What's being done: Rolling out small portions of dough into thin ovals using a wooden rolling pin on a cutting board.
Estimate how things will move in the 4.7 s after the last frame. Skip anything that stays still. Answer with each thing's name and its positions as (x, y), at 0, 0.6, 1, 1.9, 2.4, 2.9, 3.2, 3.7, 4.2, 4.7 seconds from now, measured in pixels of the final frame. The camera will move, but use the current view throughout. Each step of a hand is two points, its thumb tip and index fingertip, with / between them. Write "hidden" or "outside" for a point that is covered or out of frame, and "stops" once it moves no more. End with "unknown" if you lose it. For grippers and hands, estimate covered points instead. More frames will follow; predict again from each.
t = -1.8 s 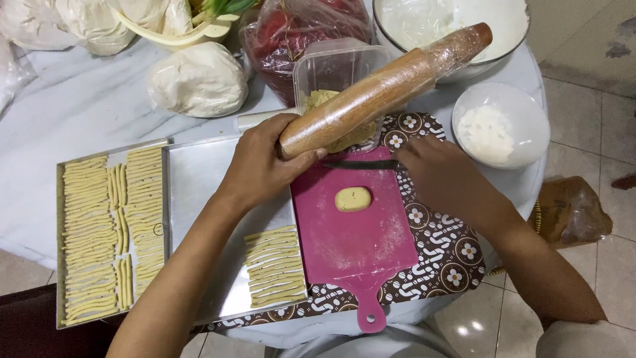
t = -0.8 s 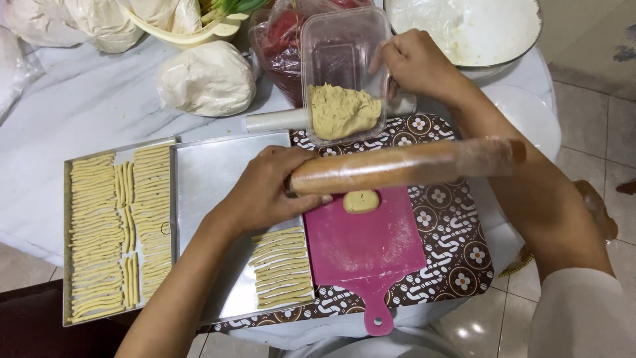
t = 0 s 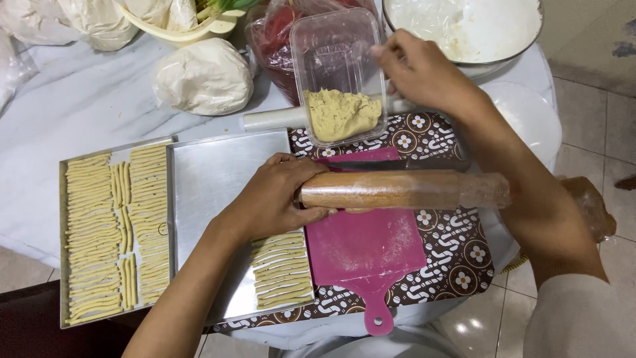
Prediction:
wooden rolling pin: (388, 190) (373, 121) (372, 142) (368, 181) (363, 183) (366, 180) (366, 181) (368, 184) (367, 188) (368, 191)
black-handled knife: (397, 164) (395, 161) (390, 154) (378, 138) stops
left hand: (329, 214)/(331, 179) (319, 176)/(312, 141) (313, 185)/(308, 147) (329, 204)/(325, 169) (328, 211)/(324, 170) (356, 192)/(334, 180) (357, 193)/(331, 182) (353, 204)/(332, 184) (350, 202)/(341, 176) (340, 198)/(328, 186)
right hand: (377, 50)/(381, 62) (421, 171)/(417, 158) (403, 143)/(409, 137) (408, 183)/(403, 141) (387, 198)/(394, 165) (384, 199)/(389, 165) (377, 170)/(383, 166) (371, 184)/(393, 179) (369, 198)/(390, 180) (384, 189)/(397, 180)

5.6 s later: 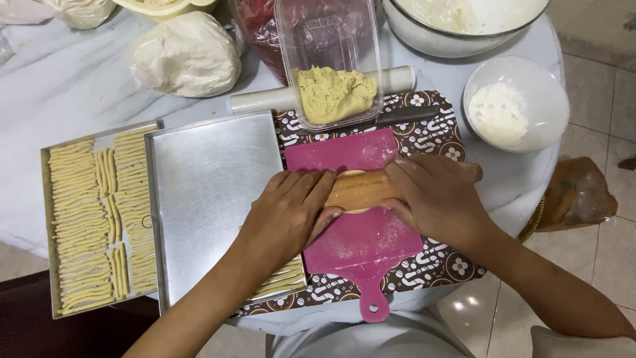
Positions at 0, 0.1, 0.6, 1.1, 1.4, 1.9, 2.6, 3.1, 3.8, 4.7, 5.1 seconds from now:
wooden rolling pin: (366, 190) (366, 191) (368, 196) (369, 201) (370, 204) (371, 210) (385, 126) (371, 114) (362, 103) stops
left hand: (341, 210)/(335, 174) (342, 211)/(337, 175) (342, 220)/(339, 186) (340, 225)/(342, 194) (340, 227)/(345, 196) (338, 234)/(343, 207) (332, 173)/(325, 128) (328, 161)/(318, 123) (320, 158)/(310, 120) (313, 161)/(308, 128) (313, 161)/(309, 127)
right hand: (383, 200)/(387, 168) (383, 202)/(386, 170) (383, 212)/(387, 176) (381, 219)/(386, 181) (379, 220)/(386, 185) (374, 224)/(391, 196) (504, 110)/(513, 100) (507, 118)/(499, 99) (498, 115)/(491, 115) (348, 182)/(350, 178) (370, 210)/(369, 204)

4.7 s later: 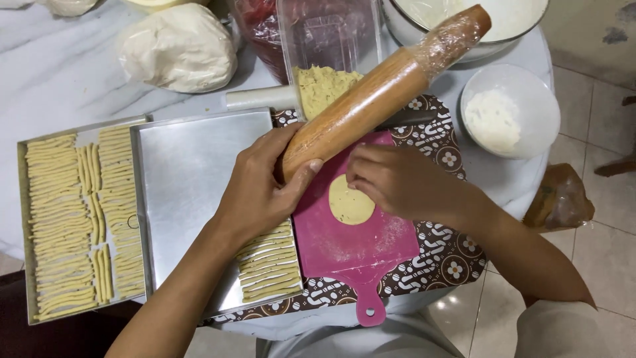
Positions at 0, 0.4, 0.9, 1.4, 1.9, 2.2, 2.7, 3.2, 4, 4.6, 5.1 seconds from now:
wooden rolling pin: (368, 103) (368, 102) (370, 106) (367, 103) (369, 106) (372, 106) (373, 109) (374, 109) (374, 113) (375, 115) (385, 133)
left hand: (316, 161)/(311, 126) (317, 162)/(312, 125) (318, 163)/(313, 126) (316, 163)/(311, 125) (318, 165)/(315, 127) (321, 163)/(316, 128) (323, 165)/(320, 128) (324, 165)/(321, 128) (325, 167)/(323, 130) (327, 167)/(325, 131) (334, 179)/(328, 141)
right hand: (349, 183)/(350, 179) (370, 212)/(368, 206) (364, 198)/(365, 189) (369, 208)/(355, 184) (353, 255)/(349, 187) (339, 268)/(323, 199) (343, 260)/(335, 186) (351, 261)/(335, 191) (358, 274)/(366, 189) (338, 284)/(323, 204) (393, 256)/(397, 218)

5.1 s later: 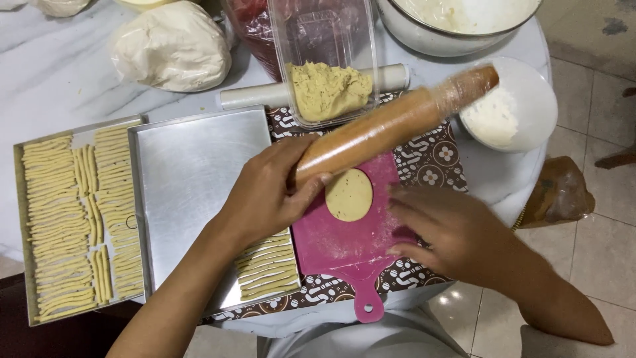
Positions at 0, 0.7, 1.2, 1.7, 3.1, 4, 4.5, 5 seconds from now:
wooden rolling pin: (378, 130) (360, 166) (361, 172) (363, 178) (367, 189) (368, 194) (362, 169) (360, 166)
left hand: (327, 177)/(321, 139) (325, 194)/(329, 152) (328, 187)/(333, 152) (331, 198)/(341, 165) (335, 199)/(335, 164) (340, 208)/(320, 161) (325, 152)/(310, 154) (321, 155)/(307, 156)
right hand: (389, 253)/(392, 215) (378, 181)/(377, 143) (374, 189)/(377, 149) (382, 191)/(376, 160) (389, 190)/(381, 172) (376, 214)/(389, 166) (367, 161)/(371, 129) (368, 161)/(369, 130)

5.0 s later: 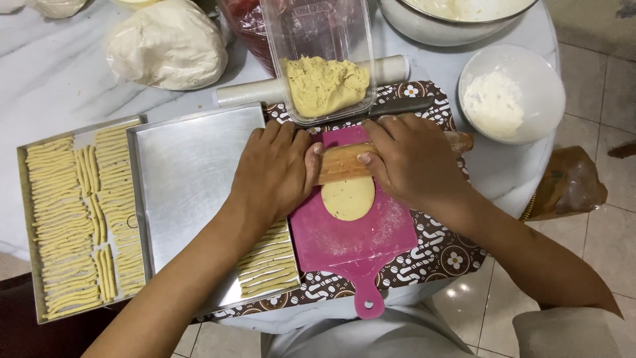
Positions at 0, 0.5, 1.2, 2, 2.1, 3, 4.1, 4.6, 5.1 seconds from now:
wooden rolling pin: (356, 161) (360, 173) (369, 197) (371, 206) (370, 202) (359, 164) (370, 203) (370, 211) (362, 183)
left hand: (316, 151)/(303, 152) (328, 186)/(316, 148) (344, 243)/(332, 187) (363, 271)/(334, 207) (365, 268)/(332, 200) (332, 169)/(315, 125) (337, 270)/(335, 206) (342, 282)/(338, 224) (340, 223)/(324, 165)
right hand: (364, 156)/(364, 124) (371, 183)/(370, 132) (379, 235)/(385, 194) (380, 237)/(385, 204) (383, 227)/(382, 197) (357, 162)/(364, 117) (378, 249)/(382, 206) (369, 272)/(383, 220) (356, 225)/(369, 163)

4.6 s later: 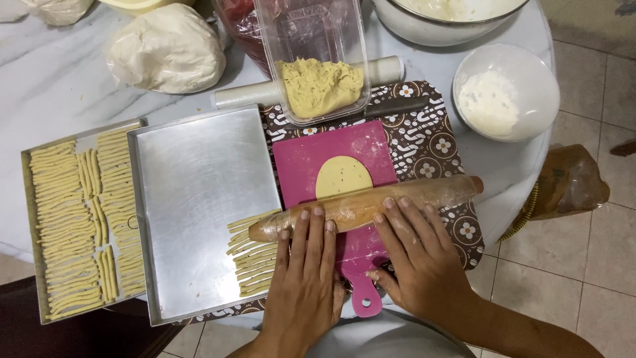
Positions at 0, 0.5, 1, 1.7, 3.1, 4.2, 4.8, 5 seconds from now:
wooden rolling pin: (365, 208) (356, 181) (351, 162) (354, 175) (364, 205) (360, 195) (350, 169) (349, 163)
left hand: (337, 278)/(332, 221) (335, 220)/(318, 163) (322, 168)/(312, 150) (314, 232)/(315, 158) (340, 267)/(331, 207) (331, 249)/(328, 183) (331, 168)/(311, 136) (325, 162)/(303, 134)
right hand: (364, 269)/(377, 217) (351, 222)/(363, 161) (347, 166)/(350, 134) (363, 195)/(354, 151) (377, 214)/(367, 192) (371, 203)/(361, 169) (346, 150)/(350, 127) (346, 141)/(362, 133)

